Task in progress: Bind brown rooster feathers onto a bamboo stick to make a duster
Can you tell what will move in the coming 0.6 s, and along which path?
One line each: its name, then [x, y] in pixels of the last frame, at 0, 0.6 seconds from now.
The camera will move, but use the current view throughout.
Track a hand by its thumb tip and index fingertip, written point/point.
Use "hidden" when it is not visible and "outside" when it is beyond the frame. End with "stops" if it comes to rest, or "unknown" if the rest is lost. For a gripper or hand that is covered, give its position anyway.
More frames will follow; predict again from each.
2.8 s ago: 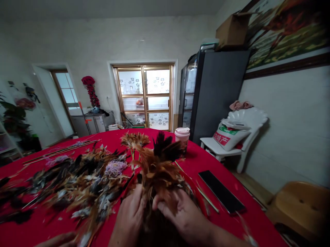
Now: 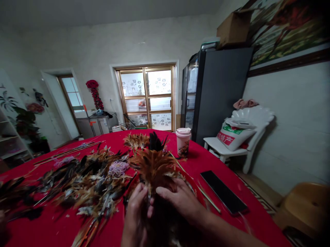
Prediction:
brown and black feather duster on a bamboo stick: [153, 172] [162, 171]
left hand: [151, 187]/[148, 192] [158, 189]/[159, 198]
right hand: [157, 190]/[153, 195] [160, 184]/[165, 194]

